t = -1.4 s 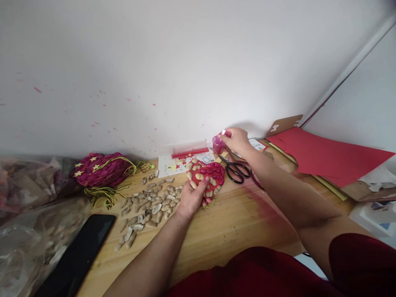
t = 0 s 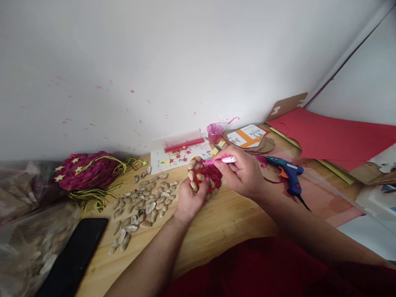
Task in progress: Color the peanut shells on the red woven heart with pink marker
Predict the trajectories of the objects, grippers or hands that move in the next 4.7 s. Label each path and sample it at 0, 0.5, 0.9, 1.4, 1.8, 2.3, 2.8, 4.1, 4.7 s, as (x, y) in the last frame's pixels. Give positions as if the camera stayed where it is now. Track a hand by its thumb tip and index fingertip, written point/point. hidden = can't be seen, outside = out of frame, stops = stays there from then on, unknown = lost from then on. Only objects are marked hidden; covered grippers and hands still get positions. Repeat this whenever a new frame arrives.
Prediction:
right hand: (215, 160)/(216, 162) (216, 159)/(217, 161) (217, 158)/(217, 160) (215, 161)/(216, 164) (215, 162)/(215, 165) (213, 164)/(214, 165) (212, 166)/(211, 168) (215, 160)/(216, 162) (211, 168)/(210, 169)

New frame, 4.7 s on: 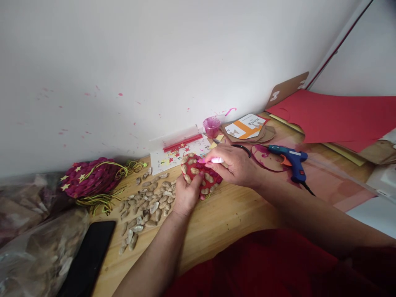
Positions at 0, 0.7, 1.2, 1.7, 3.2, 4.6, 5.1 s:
pink and white marker: (210, 160) (214, 155) (210, 158) (215, 154) (221, 146) (224, 142) (218, 150)
right hand: (207, 163)/(207, 165) (210, 157)/(210, 159) (209, 160)/(209, 161) (212, 154)/(212, 157) (220, 143)/(220, 146) (222, 140)/(222, 141) (217, 149)/(217, 151)

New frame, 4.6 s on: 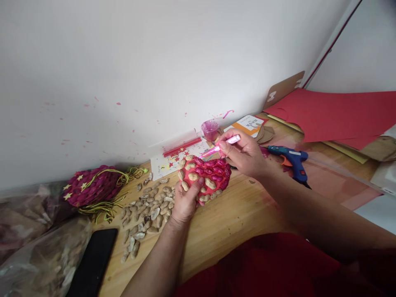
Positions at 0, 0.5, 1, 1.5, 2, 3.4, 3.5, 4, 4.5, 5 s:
red heart ornament with peanut shells: (205, 176) (203, 176) (198, 175) (197, 175) (198, 174) (198, 172) (198, 171) (198, 169) (200, 169) (194, 165)
pink and white marker: (221, 146) (216, 154) (208, 169) (207, 170) (209, 166) (206, 164) (205, 167) (208, 162) (215, 155) (223, 150)
left hand: (205, 178)/(202, 181) (204, 176)/(201, 176) (203, 174)/(202, 180) (200, 172)/(199, 179) (201, 171)/(201, 176) (202, 172)/(204, 173) (202, 172)/(205, 177) (202, 171)/(204, 171) (199, 172)/(208, 185) (195, 170)/(200, 172)
right hand: (219, 144)/(220, 145) (214, 153)/(215, 155) (206, 172)/(204, 173) (210, 172)/(204, 177) (210, 168)/(206, 172) (207, 168)/(200, 169) (206, 171)/(199, 171) (208, 165)/(202, 165) (216, 154)/(215, 154) (224, 145)/(223, 146)

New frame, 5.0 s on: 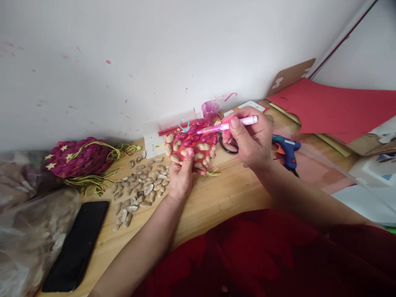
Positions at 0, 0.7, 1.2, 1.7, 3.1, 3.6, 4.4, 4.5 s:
pink and white marker: (227, 126) (216, 137) (212, 137) (209, 142) (225, 97) (212, 103) (221, 96) (215, 114)
left hand: (194, 148)/(197, 152) (202, 153)/(199, 166) (201, 153)/(200, 163) (201, 152)/(200, 161) (197, 149)/(198, 157) (197, 150)/(198, 158) (196, 150)/(198, 160) (197, 150)/(197, 161)
right hand: (230, 119)/(227, 122) (216, 134)/(214, 136) (211, 136)/(209, 136) (207, 142)/(204, 142) (223, 99)/(221, 98) (209, 105)/(210, 105) (223, 86)/(221, 93) (221, 96)/(220, 109)

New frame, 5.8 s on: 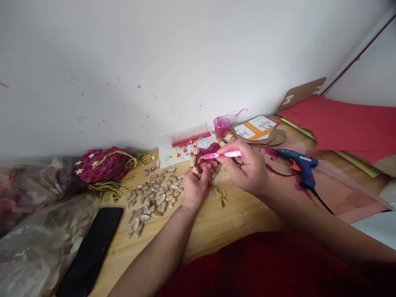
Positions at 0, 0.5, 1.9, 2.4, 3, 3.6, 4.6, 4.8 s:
pink and white marker: (221, 155) (216, 160) (212, 163) (211, 164) (214, 160) (216, 157) (218, 157) (224, 150)
right hand: (218, 156)/(217, 156) (214, 161)/(214, 163) (210, 164)/(210, 165) (209, 167)/(208, 166) (213, 161)/(212, 162) (214, 158)/(215, 159) (216, 156)/(217, 158) (222, 150)/(222, 152)

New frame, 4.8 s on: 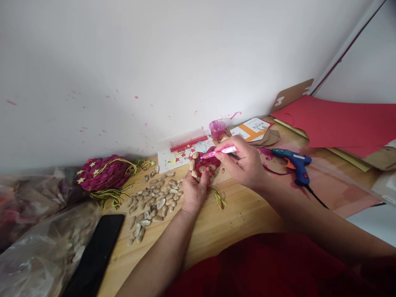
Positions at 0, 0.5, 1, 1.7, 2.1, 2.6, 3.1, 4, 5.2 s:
pink and white marker: (218, 153) (218, 151) (219, 151) (220, 150) (218, 150) (217, 152) (216, 152) (217, 152) (220, 119)
right hand: (216, 153)/(216, 154) (217, 150)/(217, 150) (218, 150)/(218, 150) (218, 148)/(220, 148) (217, 147)/(219, 148) (216, 149)/(217, 149) (215, 150)/(217, 150) (214, 149)/(217, 150) (217, 120)/(218, 121)

